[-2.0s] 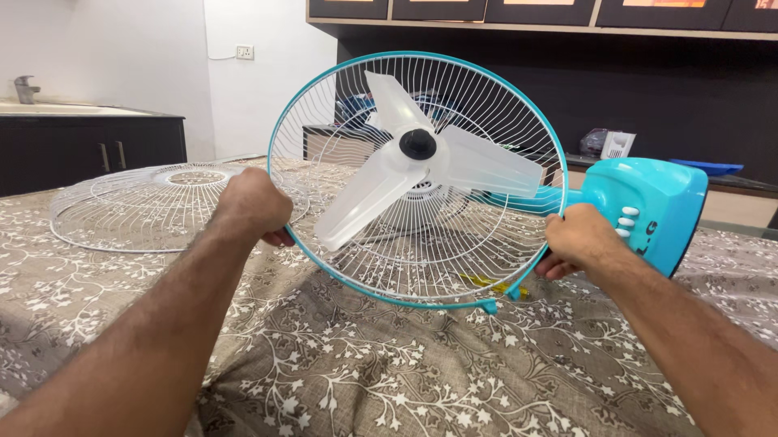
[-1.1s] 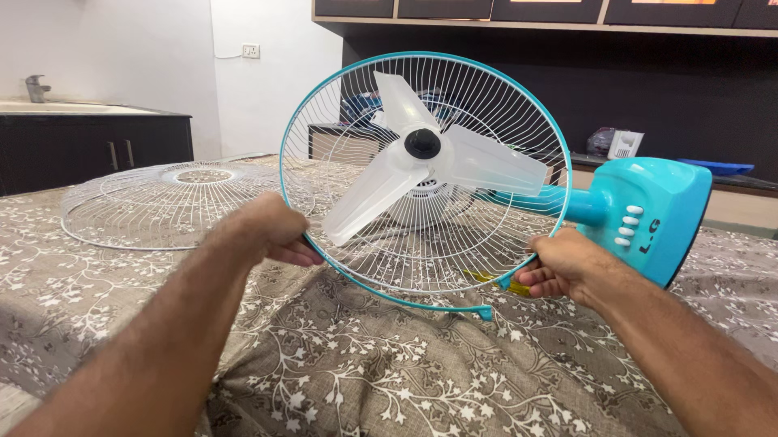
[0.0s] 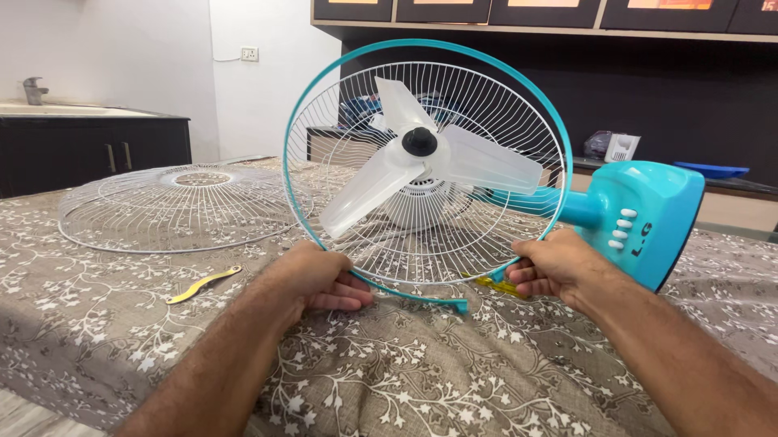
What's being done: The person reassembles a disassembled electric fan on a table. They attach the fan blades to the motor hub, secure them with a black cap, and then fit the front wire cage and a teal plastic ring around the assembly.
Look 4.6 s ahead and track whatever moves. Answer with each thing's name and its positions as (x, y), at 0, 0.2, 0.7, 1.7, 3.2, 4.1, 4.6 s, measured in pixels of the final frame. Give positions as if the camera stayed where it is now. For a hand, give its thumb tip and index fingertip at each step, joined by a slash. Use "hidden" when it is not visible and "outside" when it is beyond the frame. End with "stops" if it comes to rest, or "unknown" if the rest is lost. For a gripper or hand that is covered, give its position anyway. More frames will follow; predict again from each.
teal plastic ring: (427, 172) (427, 183) (414, 232) (418, 225) (414, 210) (414, 212) (408, 215)
left hand: (346, 262)/(354, 276) (339, 262)/(339, 279) (308, 174)/(282, 193) (287, 228)/(283, 236) (290, 124)/(289, 125) (288, 98)/(293, 99) (294, 101)/(292, 108)
right hand: (517, 244)/(516, 263) (523, 240)/(519, 262) (526, 215)/(534, 233) (558, 187)/(574, 193) (548, 124)/(555, 125) (541, 112)/(544, 115) (539, 112)/(542, 114)

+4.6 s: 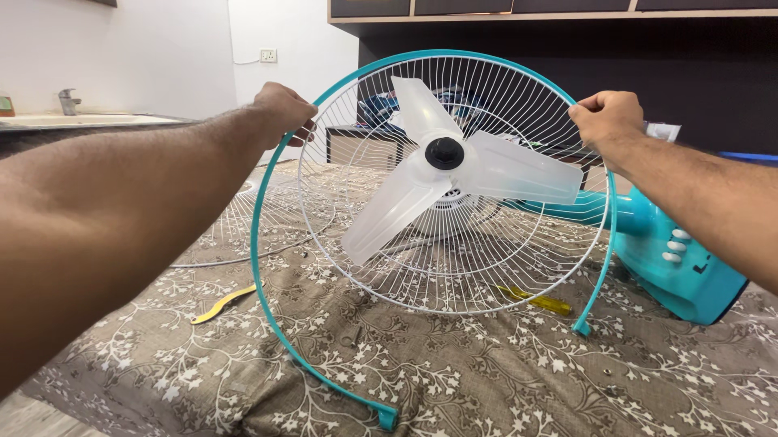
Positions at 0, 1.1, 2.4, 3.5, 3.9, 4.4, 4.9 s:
teal plastic ring: (433, 225) (437, 229) (446, 225) (445, 196) (441, 199) (443, 193) (447, 183)
left hand: (313, 110)/(311, 117) (314, 119)/(312, 125) (296, 180)/(293, 178) (309, 210)/(302, 220) (308, 232)/(310, 248) (335, 255)/(331, 265) (348, 254)/(347, 262)
right hand: (575, 111)/(577, 112) (576, 113)/(577, 116) (608, 206)/(609, 228) (584, 222)/(581, 252) (579, 232)/(572, 263) (563, 254)/(555, 297) (551, 251)/(547, 284)

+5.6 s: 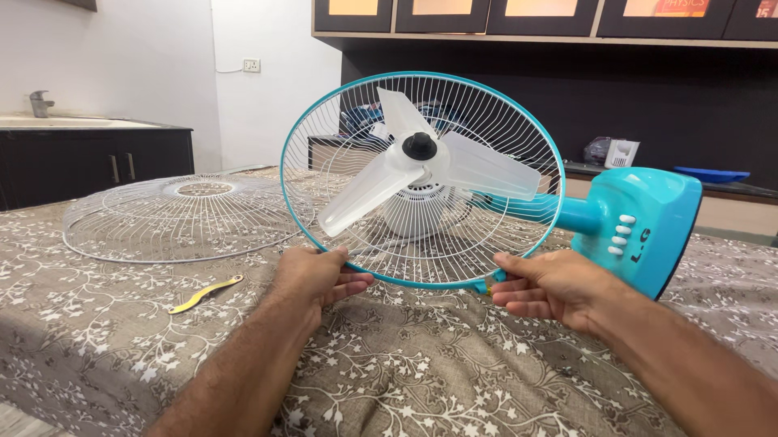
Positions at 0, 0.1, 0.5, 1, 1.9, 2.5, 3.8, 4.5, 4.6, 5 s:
left hand: (340, 251)/(342, 258) (338, 251)/(343, 258) (338, 249)/(345, 258) (432, 273)/(432, 301) (479, 252)/(500, 271) (484, 255)/(503, 273) (489, 258)/(506, 271) (485, 259)/(500, 265) (485, 260)/(497, 267) (481, 263)/(498, 271)
right hand: (501, 257)/(503, 280) (496, 262)/(502, 285) (473, 290)/(508, 285) (480, 283)/(516, 281) (490, 274)/(515, 270) (493, 278)/(515, 274) (493, 281)/(513, 277) (483, 281)/(503, 269) (482, 281)/(502, 271) (488, 282)/(508, 273)

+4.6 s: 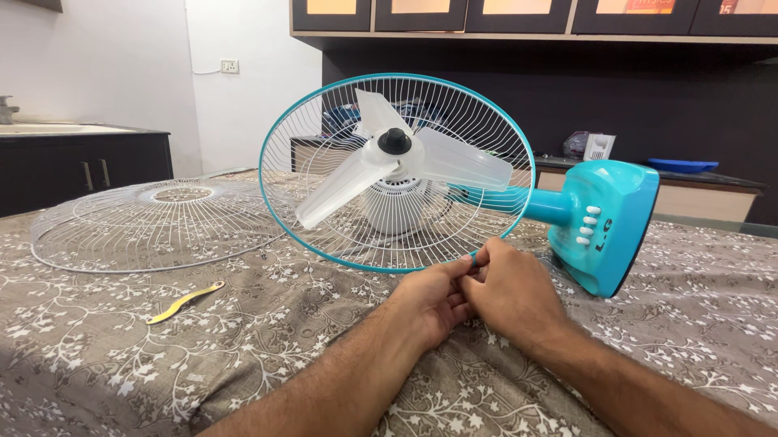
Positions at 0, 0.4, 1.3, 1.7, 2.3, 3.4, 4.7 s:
teal plastic ring: (396, 172) (401, 174) (399, 175) (400, 174) (399, 173) (413, 171) (401, 172)
left hand: (465, 257)/(477, 263) (462, 259)/(478, 267) (461, 262)/(481, 272) (462, 261)/(477, 269) (461, 259)/(476, 265) (443, 254)/(469, 262) (463, 260)/(474, 266)
right hand: (462, 278)/(481, 267) (468, 278)/(487, 269) (483, 264)/(480, 272) (528, 256)/(518, 259) (537, 261)/(531, 268) (365, 349)/(357, 336) (330, 362)/(327, 352)

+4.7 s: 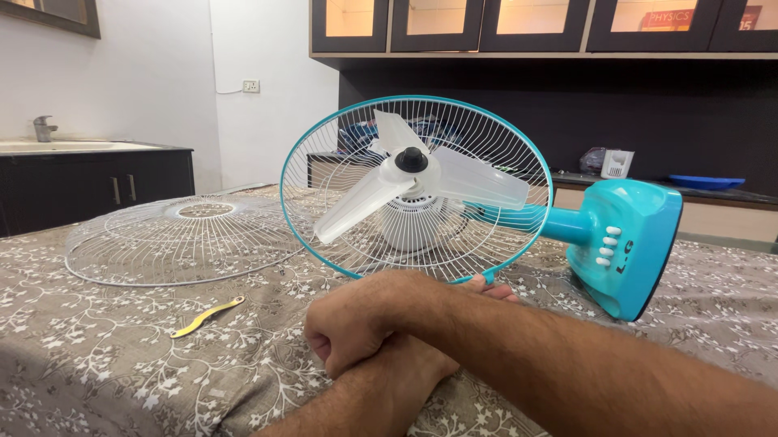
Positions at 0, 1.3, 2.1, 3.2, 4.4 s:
right hand: (345, 377)/(343, 367) (446, 261)/(441, 261) (514, 275)/(510, 282) (510, 276)/(510, 279) (516, 273)/(517, 279)

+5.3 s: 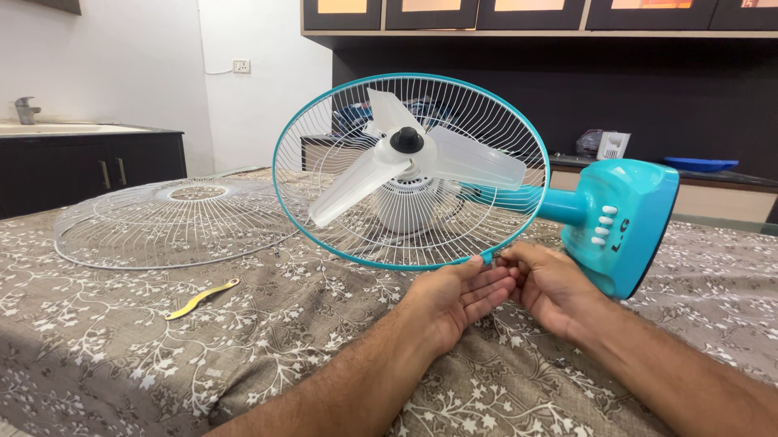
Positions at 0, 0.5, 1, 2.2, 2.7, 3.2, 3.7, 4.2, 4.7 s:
left hand: (474, 257)/(493, 268) (472, 257)/(491, 267) (471, 257)/(493, 265) (473, 256)/(488, 264) (471, 255)/(485, 265) (475, 256)/(487, 262) (467, 259)/(485, 267) (467, 258)/(479, 266) (456, 255)/(465, 258)
right hand: (509, 248)/(509, 255) (506, 249)/(508, 255) (499, 251)/(501, 258) (488, 260)/(491, 263) (488, 261)/(488, 266) (473, 272)/(496, 261) (473, 275)/(501, 265) (483, 272)/(486, 265) (494, 262)/(492, 257)

